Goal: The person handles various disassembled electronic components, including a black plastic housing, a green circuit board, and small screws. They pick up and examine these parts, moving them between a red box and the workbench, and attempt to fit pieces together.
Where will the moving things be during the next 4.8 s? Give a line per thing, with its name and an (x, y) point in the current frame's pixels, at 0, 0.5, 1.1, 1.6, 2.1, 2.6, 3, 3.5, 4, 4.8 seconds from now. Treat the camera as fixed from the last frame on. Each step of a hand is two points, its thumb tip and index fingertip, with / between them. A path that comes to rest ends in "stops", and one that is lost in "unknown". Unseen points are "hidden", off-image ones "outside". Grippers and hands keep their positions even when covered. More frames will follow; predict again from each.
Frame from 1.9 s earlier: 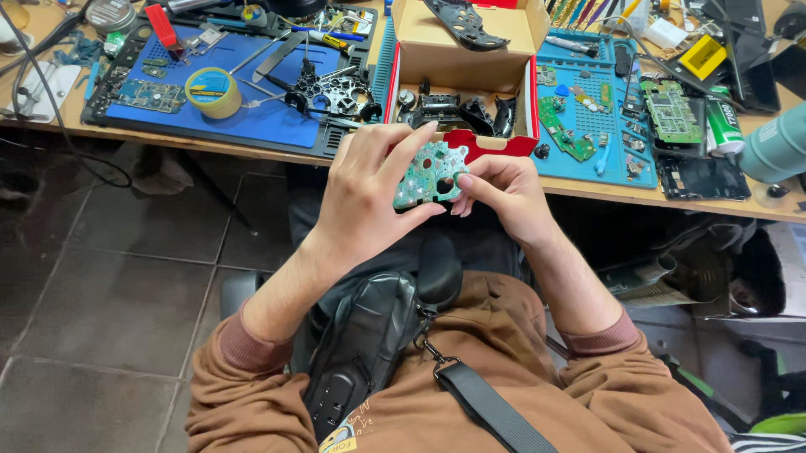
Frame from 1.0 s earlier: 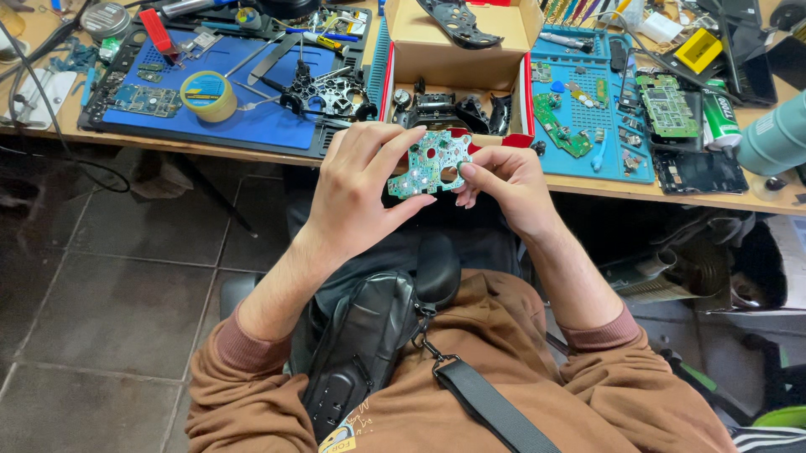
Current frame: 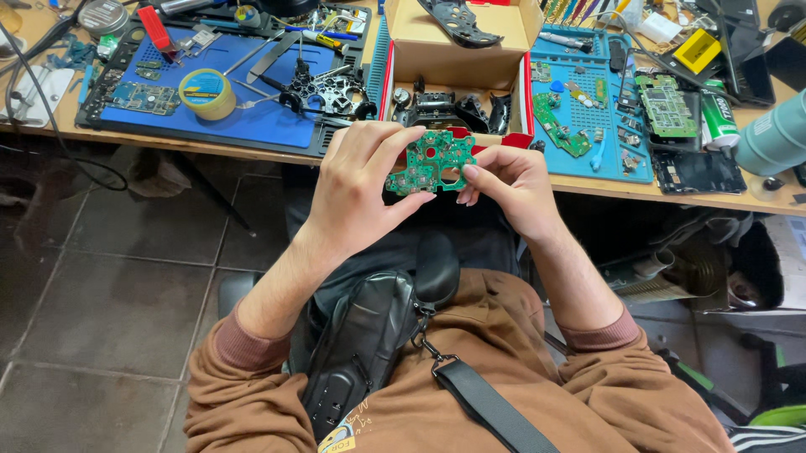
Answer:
green controller circuit board: (431, 164) (429, 162) (422, 150) (457, 179) (464, 173) (595, 86) (565, 94) (572, 112) (566, 93) (566, 93)
black controller inner frame: (326, 92) (326, 92) (326, 92) (326, 92) (326, 92) (326, 92) (326, 92) (325, 92) (321, 67) (467, 187)
left hand: (426, 198)/(423, 140) (423, 197)/(423, 139) (418, 186)/(403, 127) (447, 209)/(444, 152) (462, 213)/(453, 143) (318, 87)/(319, 94) (316, 112)/(283, 70) (306, 108)/(291, 94) (298, 91)/(277, 80) (444, 224)/(409, 165)
right hand: (466, 176)/(462, 180) (466, 176)/(460, 176) outside (494, 195)/(489, 200) (491, 187)/(495, 194) (604, 111)/(604, 111) (587, 117)/(589, 113) (599, 113)/(612, 117) (613, 101)/(619, 103) (524, 217)/(498, 192)

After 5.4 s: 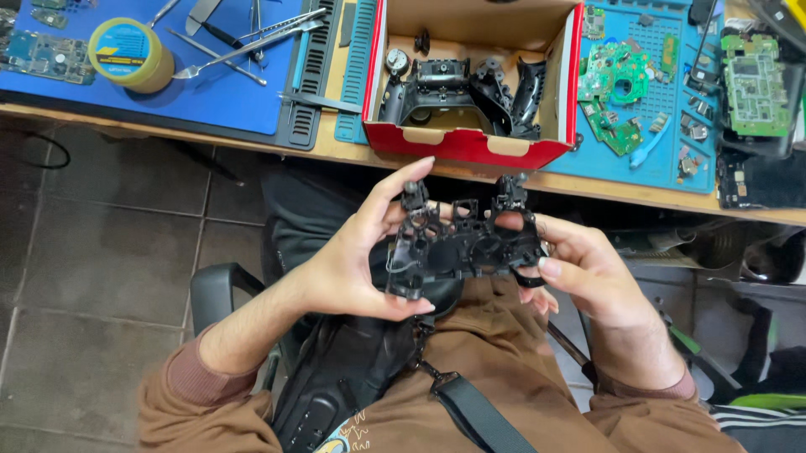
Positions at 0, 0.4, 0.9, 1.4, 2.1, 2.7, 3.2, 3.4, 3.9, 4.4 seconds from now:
black controller inner frame: (463, 244) (436, 208) (311, 167) (293, 160) (311, 143) (359, 122) (354, 93) (343, 100) (308, 91) (304, 120)
black controller back housing: (447, 92) (447, 92) (450, 89) (457, 83) (518, 49) outside outside outside (476, 63) (478, 64)
left hand: (432, 315)/(428, 173) (398, 284)/(394, 155) (275, 243)/(225, 139) (242, 221)/(206, 138) (284, 222)/(245, 113) (331, 211)/(304, 76) (332, 193)/(282, 32) (314, 195)/(258, 35) (284, 199)/(210, 31) (287, 224)/(216, 64)
right hand: (542, 272)/(504, 224) (604, 199)/(562, 161) (465, 138)/(462, 67) (474, 123)/(456, 48) (528, 102)/outside outside outside outside (481, 107)/(488, 31) outside

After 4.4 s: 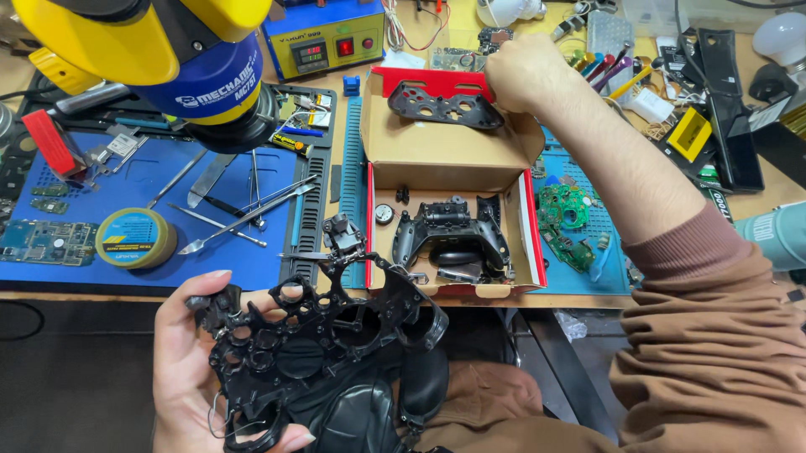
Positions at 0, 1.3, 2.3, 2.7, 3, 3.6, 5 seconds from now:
black controller inner frame: (315, 337) (324, 351) (309, 356) (290, 370) (306, 362) (317, 302) (362, 276)
black controller back housing: (448, 232) (448, 232) (462, 183) (478, 180) (479, 131) (437, 110) (437, 110)
left hand: (308, 446)/(228, 288) outside/(225, 297) outside/(206, 301) (172, 328)/(241, 321) (245, 436)/(194, 316) (311, 391)/(228, 258) (353, 331)/(300, 237)
right hand: (509, 91)/(514, 94) (492, 187)/(505, 193) (476, 202)/(454, 192) (485, 200)/(455, 184) (495, 143)/(490, 129) (455, 174)/(465, 170) (482, 257)/(482, 265)

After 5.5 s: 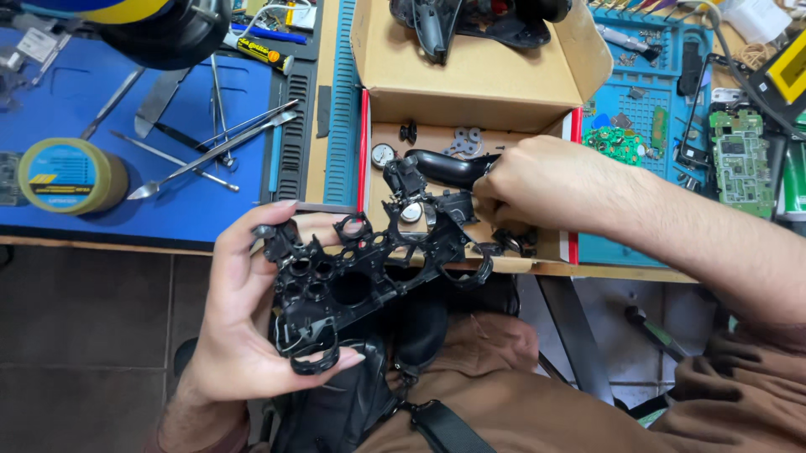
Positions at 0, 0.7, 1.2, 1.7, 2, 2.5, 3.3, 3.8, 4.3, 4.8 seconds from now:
black controller inner frame: (365, 264) (462, 442) outside (517, 441) (518, 436) (523, 438) outside outside outside outside
small green-lettered button: hidden outside outside outside (495, 446) hidden hidden hidden hidden hidden
left hand: (359, 364)/(292, 213) outside/(393, 397) outside/(467, 427) outside/(482, 409) outside/(487, 403) outside/(495, 401) outside/(483, 416) outside/(484, 430) outside/(507, 442) outside/(512, 431)
right hand: (511, 220)/(510, 223) outside outside outside (496, 452)/(499, 452) outside outside outside outside outside

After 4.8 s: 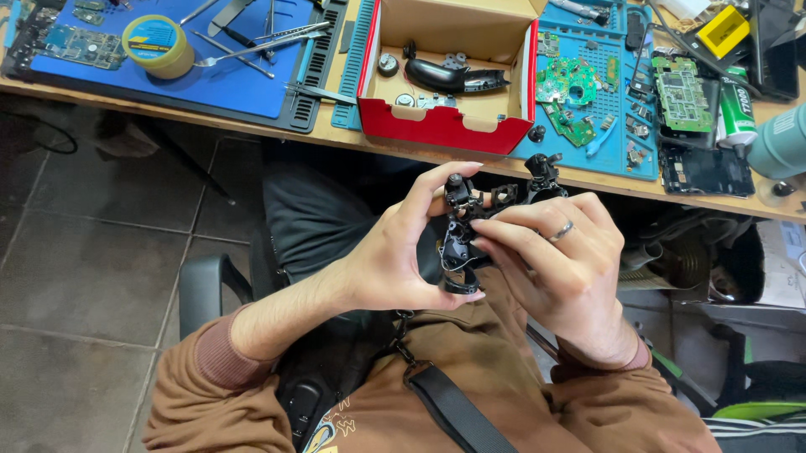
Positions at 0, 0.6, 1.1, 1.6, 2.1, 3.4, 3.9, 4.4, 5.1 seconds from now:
black controller inner frame: (501, 216) (499, 216) (454, 154) (370, 64) (378, 148) (477, 162) (511, 232) (503, 233) (513, 242)
small blue-lettered button: hidden hidden hidden (490, 68) hidden (542, 236) (533, 245) (526, 252) (591, 265)
left hand: (482, 308)/(475, 176) (479, 307)/(472, 173) (444, 235)/(409, 100) (364, 126)/(310, 16) (327, 130)/(334, 128) (461, 245)/(432, 112) (496, 318)/(486, 185) (486, 316)/(473, 183) (489, 329)/(476, 187)
right hand: (480, 241)/(483, 231) (493, 243)/(482, 230) (583, 208)/(580, 198) (542, 75)/(528, 77) (507, 135)/(523, 148) (549, 238)/(556, 225) (530, 264)/(527, 259) (523, 266)/(559, 242) (581, 301)/(600, 274)

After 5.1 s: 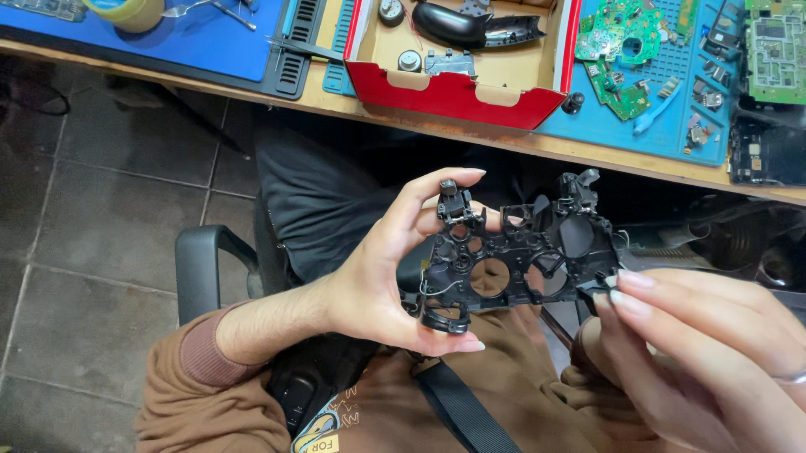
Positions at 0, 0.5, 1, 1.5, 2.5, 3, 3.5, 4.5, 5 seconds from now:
black controller inner frame: (514, 255) (512, 246) (508, 248) (509, 248) (515, 253) (513, 259) (510, 254) (509, 218) (494, 211)
small blue-lettered button: (609, 284) (537, 282) (517, 266) hidden hidden hidden hidden hidden hidden
left hand: (476, 355)/(475, 183) (481, 348)/(472, 184) (478, 349)/(470, 183) (479, 348)/(472, 185) (489, 349)/(497, 200) (487, 350)/(505, 205) (488, 351)/(494, 194) (485, 316)/(453, 162) (471, 305)/(433, 159)
right hand: (591, 327)/(618, 304) (539, 326)/(548, 286) (526, 300)/(538, 283) (524, 302)/(535, 289) (509, 275)/(502, 256) (507, 285)/(506, 261) (513, 284)/(497, 276) (496, 278)/(481, 245) (488, 298)/(468, 248)

